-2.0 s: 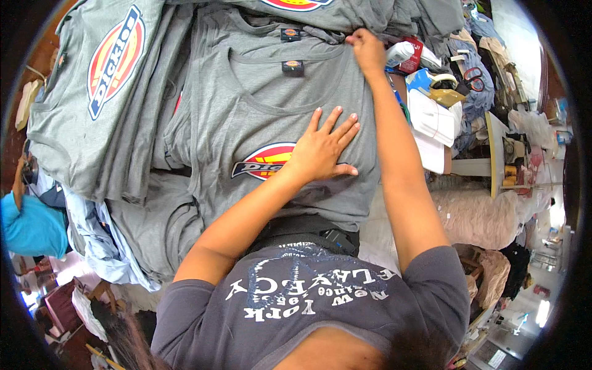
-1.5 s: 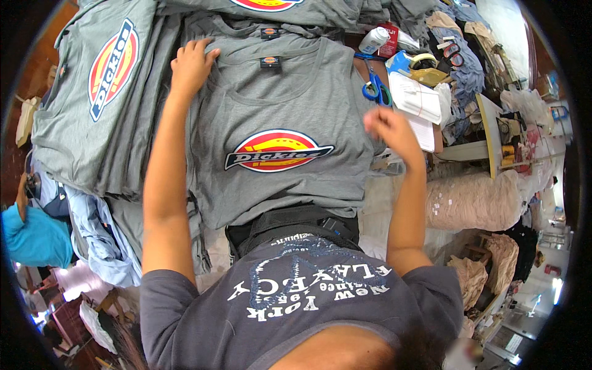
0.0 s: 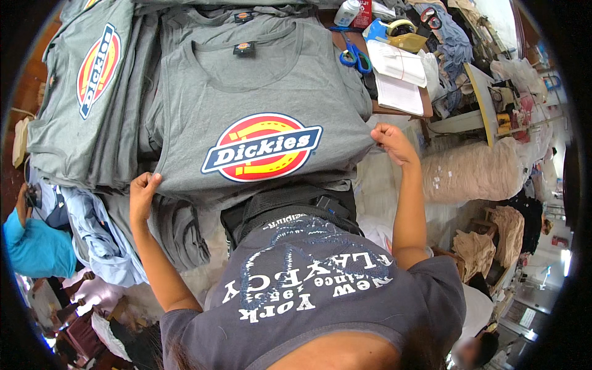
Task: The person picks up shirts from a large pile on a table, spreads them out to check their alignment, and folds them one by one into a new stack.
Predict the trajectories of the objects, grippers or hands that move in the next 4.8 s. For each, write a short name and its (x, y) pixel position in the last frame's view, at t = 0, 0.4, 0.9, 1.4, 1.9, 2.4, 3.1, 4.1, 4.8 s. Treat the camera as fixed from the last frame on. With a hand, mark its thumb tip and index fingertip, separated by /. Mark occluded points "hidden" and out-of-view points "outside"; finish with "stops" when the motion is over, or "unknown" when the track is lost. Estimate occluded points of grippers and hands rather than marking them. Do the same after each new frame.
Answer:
gray tank top with Dickies logo: (263, 129) (264, 140) (267, 130) (260, 133) (261, 131) (272, 138) (257, 104) (257, 111) (260, 115)
left hand: (160, 174)/(153, 189) (169, 186)/(161, 183) (266, 128)/(256, 105) (325, 129)/(323, 98) (336, 135)/(328, 102) (288, 98)/(288, 75) (153, 7)/(149, 14) (184, 37)/(180, 31) (211, 72)/(194, 56)
right hand: (375, 133)/(380, 139) (366, 147)/(371, 145) (298, 116)/(296, 96) (308, 43)/(316, 29) (299, 17)/(306, 18) (293, 25)/(306, 26) outside (299, 11)/(302, 7) (287, 61)/(297, 36)

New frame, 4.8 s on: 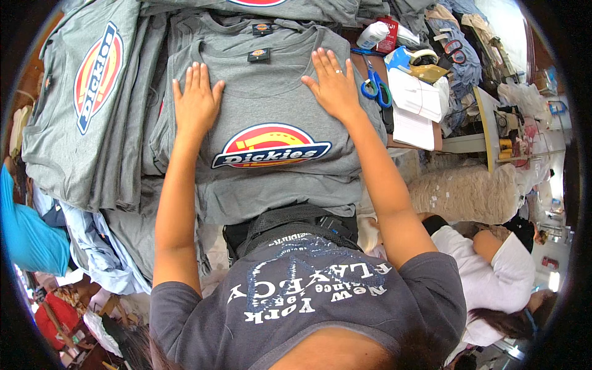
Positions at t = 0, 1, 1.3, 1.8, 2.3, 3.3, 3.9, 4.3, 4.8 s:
gray tank top with Dickies logo: (270, 134) (270, 132) (269, 135) (278, 163) (279, 176) (279, 170) (272, 145) (272, 129) (276, 138)
left hand: (221, 84)/(203, 65) (179, 173)/(172, 168) (160, 181)/(159, 185) (174, 211)/(172, 212) (176, 201)/(167, 197) (83, 52)/(79, 52) (152, 1)/(146, 2) (194, 35)/(186, 36) (244, 66)/(244, 52)
right hand: (304, 80)/(317, 54) (359, 166)/(365, 155) (374, 160)/(375, 157) (395, 168)/(392, 163) (381, 166)/(382, 162) (444, 37)/(431, 32) outside/(396, 6) (328, 25)/(330, 22) (320, 38)/(325, 37)

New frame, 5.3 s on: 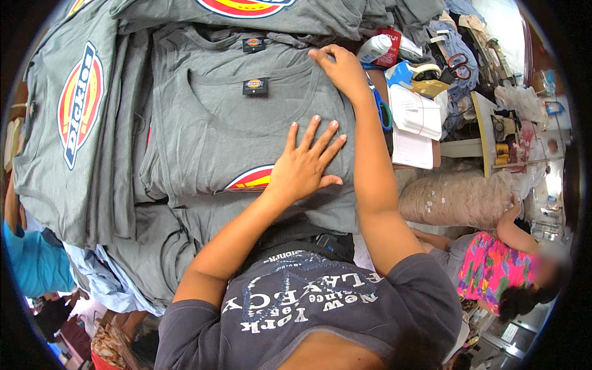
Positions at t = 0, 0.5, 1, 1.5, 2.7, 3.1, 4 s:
gray tank top with Dickies logo: (264, 159) (263, 163) (271, 163) (269, 162) (259, 116) (260, 139) (269, 188)
left hand: (342, 180)/(344, 136) (341, 191)/(344, 140) (297, 128)/(298, 98) (186, 59)/(171, 58) unknown
right hand: (315, 52)/(324, 52) (321, 33)/(329, 33) (315, 43)/(322, 41) (318, 40)/(324, 40) outside outside (304, 127)/(304, 111)

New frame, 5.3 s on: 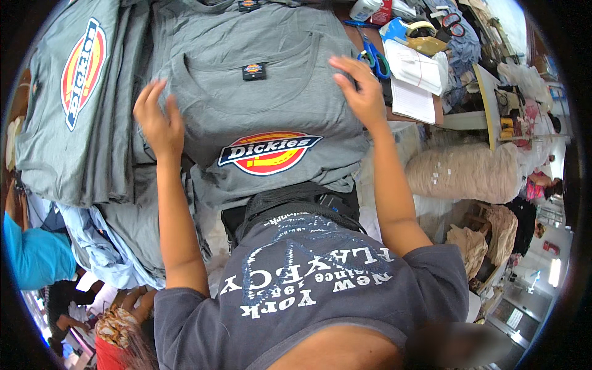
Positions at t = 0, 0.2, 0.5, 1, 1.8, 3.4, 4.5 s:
gray tank top with Dickies logo: (268, 141) (268, 141) (271, 141) (277, 147) (274, 165) hidden outside
left hand: (174, 97)/(165, 85) (185, 160)/(178, 155) (204, 164)/(198, 146) (189, 179)/(186, 182) (127, 209)/(114, 211) unknown
right hand: (337, 81)/(337, 64) (383, 125)/(377, 120) (365, 153)/(364, 146) (379, 157)/(384, 156) (439, 134)/(442, 122) unknown

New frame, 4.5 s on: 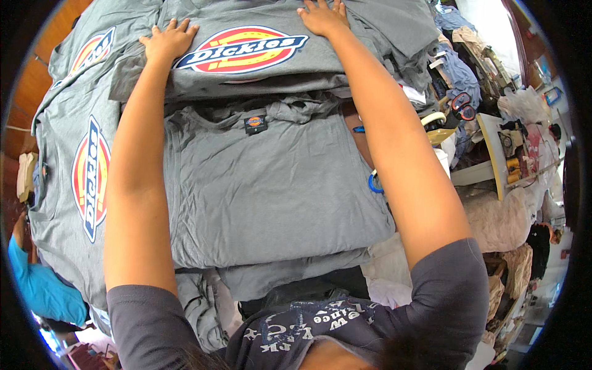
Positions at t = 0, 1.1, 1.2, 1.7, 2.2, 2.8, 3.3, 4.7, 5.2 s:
gray tank top with Dickies logo: (242, 46) (248, 208) stops
inside-out gray tank top: (273, 194) (275, 200) (275, 200) (278, 277) (259, 179) (272, 197) (278, 200) (257, 210) (262, 187)
left hand: (196, 29)/(187, 17) (177, 248)/(167, 249) (177, 250)/(167, 252) (57, 275)/(58, 262) (44, 72)/(42, 65) (190, 266)/(174, 258) (179, 270)/(174, 263) (186, 298)/(172, 274) (163, 242)/(175, 251)
right hand: (301, 9)/outside (373, 209)/(380, 203) (372, 210)/(380, 204) (500, 199)/(497, 182) (466, 27)/(469, 19) (390, 232)/(392, 225) (394, 235)/(391, 229) (435, 208)/(431, 196) (415, 201)/(405, 180)

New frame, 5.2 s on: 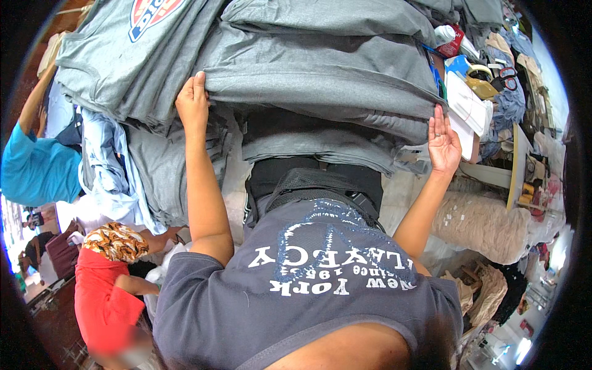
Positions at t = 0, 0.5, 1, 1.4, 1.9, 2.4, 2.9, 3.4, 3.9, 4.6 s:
inside-out gray tank top: (319, 57) (325, 58) (335, 60) (335, 58) (343, 59) (337, 54) (323, 60) (341, 60) (327, 85) (314, 132)
left hand: (202, 73)/(208, 90) (200, 80)/(208, 91) (211, 74)/(201, 74) (344, 89)/(351, 78) (348, 91)/(353, 68) (348, 87)/(349, 82) (340, 90)/(346, 82) (352, 149)/(360, 141) (329, 84)/(332, 70) (268, 78)/(280, 55)
right hand: (450, 129)/(446, 111) (449, 130)/(446, 112) (450, 131)/(448, 109) (400, 119)/(403, 101) (391, 118)/(391, 105) (392, 88)/(392, 83) (394, 152)/(391, 147) (405, 62)/(402, 56) (386, 100)/(381, 90) (400, 125)/(392, 110)

